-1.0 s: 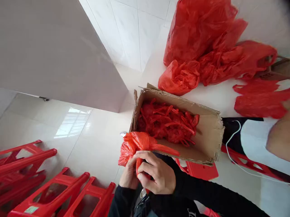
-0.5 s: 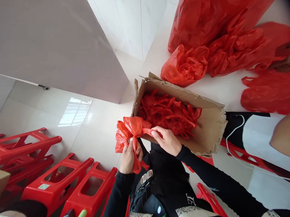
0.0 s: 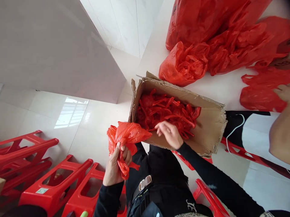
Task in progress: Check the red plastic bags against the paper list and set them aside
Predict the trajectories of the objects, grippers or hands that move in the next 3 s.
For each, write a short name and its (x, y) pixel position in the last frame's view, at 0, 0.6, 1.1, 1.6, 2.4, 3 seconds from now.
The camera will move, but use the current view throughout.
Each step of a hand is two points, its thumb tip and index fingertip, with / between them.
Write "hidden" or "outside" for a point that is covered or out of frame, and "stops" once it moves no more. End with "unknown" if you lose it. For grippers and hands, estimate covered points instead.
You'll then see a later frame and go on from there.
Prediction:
bunch of tied red plastic bags: (124, 140) (121, 140) (130, 136) (128, 143) (125, 154) (126, 149)
left hand: (124, 143)/(125, 151) (119, 146)/(118, 162) (133, 140)/(141, 143) unknown
right hand: (159, 128)/(153, 128) (161, 127)/(161, 123) (151, 137)/(148, 134) (152, 130)/(149, 127) (148, 135)/(147, 138) (149, 142)/(148, 144)

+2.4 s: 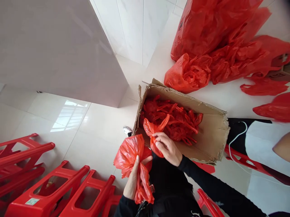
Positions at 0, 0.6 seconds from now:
bunch of tied red plastic bags: (133, 159) (136, 154)
left hand: (141, 159)/(147, 166) (146, 153)/(147, 162)
right hand: (158, 140)/(156, 143) (158, 148)/(156, 150)

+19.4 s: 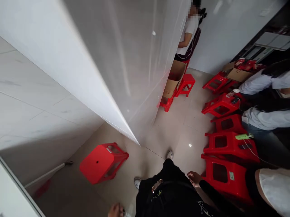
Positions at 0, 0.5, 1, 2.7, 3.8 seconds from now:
left hand: (130, 198)/(128, 197) (162, 140)/(163, 140) (165, 97)/(164, 98) (184, 74)/(185, 77) (174, 68)/(175, 70)

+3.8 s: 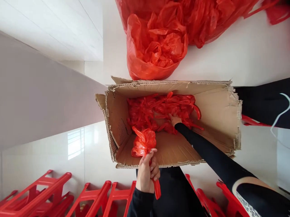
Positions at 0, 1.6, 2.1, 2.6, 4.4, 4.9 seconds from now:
bunch of tied red plastic bags: (145, 145) (141, 135) (137, 133) (137, 129) (142, 127) (152, 124)
left hand: (154, 150)/(156, 150) (149, 135)/(145, 146) (141, 133)/(144, 141) (140, 133)/(139, 146) (146, 128)/(144, 139) (157, 128)/(159, 135)

